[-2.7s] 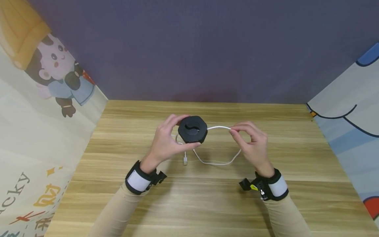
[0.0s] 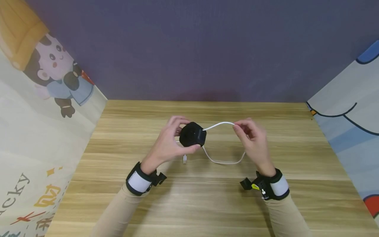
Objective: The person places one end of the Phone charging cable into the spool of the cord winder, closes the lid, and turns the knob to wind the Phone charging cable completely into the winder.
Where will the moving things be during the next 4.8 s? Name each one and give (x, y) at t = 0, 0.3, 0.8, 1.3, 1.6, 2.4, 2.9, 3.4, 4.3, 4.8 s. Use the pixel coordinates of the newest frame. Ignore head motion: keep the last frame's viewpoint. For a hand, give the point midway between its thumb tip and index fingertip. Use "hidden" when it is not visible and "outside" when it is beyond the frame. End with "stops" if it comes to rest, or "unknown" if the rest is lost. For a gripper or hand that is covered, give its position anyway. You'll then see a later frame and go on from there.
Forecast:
black hexagonal cord winder: (193, 134) (194, 133) (199, 132) (193, 130) (188, 128) (159, 119) (151, 121) (144, 121) (136, 121) (135, 122)
white phone charging cable: (222, 123) (219, 123) (213, 143) (212, 143) (212, 141) (201, 128) (199, 125) (195, 123) stops
left hand: (196, 136) (196, 134) (201, 130) (195, 128) (187, 125) (160, 118) (152, 119) (144, 120) (136, 120) (135, 122)
right hand: (236, 127) (227, 131) (203, 148) (203, 152) (205, 154) (218, 155) (231, 150) (238, 147) (246, 148) (255, 148)

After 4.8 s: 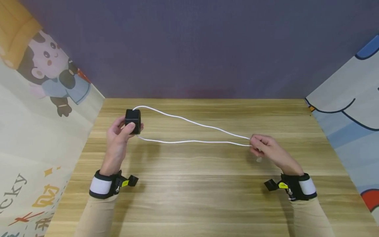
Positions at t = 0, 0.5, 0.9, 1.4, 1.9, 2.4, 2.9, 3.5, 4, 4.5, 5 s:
black hexagonal cord winder: (133, 121) (131, 122) (130, 123) (134, 124) (137, 126) (140, 126) (160, 130) (174, 135) (185, 133) (189, 132) (191, 136)
white phone charging cable: (192, 122) (192, 119) (192, 124) (194, 125) (196, 125) (198, 123) (200, 130) (202, 135) (204, 144) (204, 147) (208, 147)
left hand: (133, 120) (131, 120) (129, 121) (134, 122) (136, 124) (140, 124) (160, 129) (175, 135) (188, 132) (191, 128) (196, 132)
right hand: (255, 145) (257, 145) (259, 147) (259, 148) (263, 144) (260, 144) (243, 150) (229, 150) (221, 158) (221, 157) (225, 131)

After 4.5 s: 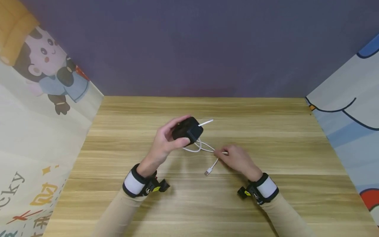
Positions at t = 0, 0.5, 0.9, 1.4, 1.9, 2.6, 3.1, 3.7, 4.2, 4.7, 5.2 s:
black hexagonal cord winder: (188, 131) (190, 135) (193, 137) (193, 138) (193, 139) (192, 138) (191, 138) (190, 138) (190, 138) (194, 140) (198, 143)
white phone charging cable: (203, 145) (207, 146) (211, 148) (212, 149) (211, 149) (212, 148) (211, 149) (208, 151) (207, 151) (211, 141) (213, 143)
left hand: (190, 127) (195, 131) (199, 135) (199, 138) (199, 139) (198, 138) (197, 137) (195, 137) (196, 138) (200, 141) (201, 144)
right hand: (220, 156) (225, 130) (215, 133) (213, 137) (214, 139) (217, 137) unknown

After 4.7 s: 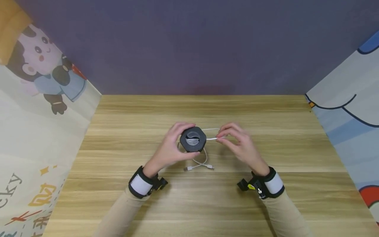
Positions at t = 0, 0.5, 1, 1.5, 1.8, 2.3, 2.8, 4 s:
black hexagonal cord winder: (193, 140) (197, 142) (199, 144) (201, 147) (199, 147) (199, 148) (200, 148) (204, 141)
white phone charging cable: (210, 140) (212, 142) (212, 145) (213, 149) (211, 149) (210, 150) (210, 150) (213, 144)
left hand: (199, 140) (201, 143) (203, 145) (204, 148) (203, 149) (202, 149) (205, 151) (210, 141)
right hand: (219, 140) (220, 143) (219, 147) (219, 151) (217, 152) (216, 152) (215, 151) (221, 148)

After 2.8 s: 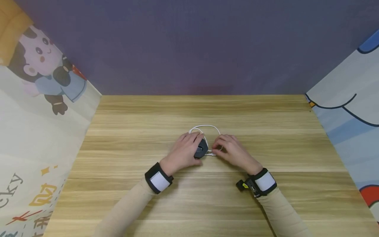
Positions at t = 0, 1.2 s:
black hexagonal cord winder: (200, 148) (203, 141)
left hand: (205, 151) (210, 141)

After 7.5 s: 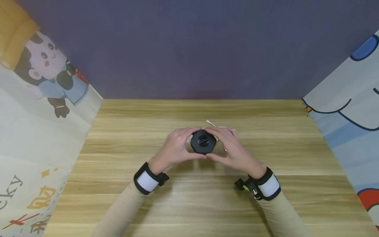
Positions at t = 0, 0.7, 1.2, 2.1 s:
white phone charging cable: (212, 124) (198, 123) (197, 123) (207, 122)

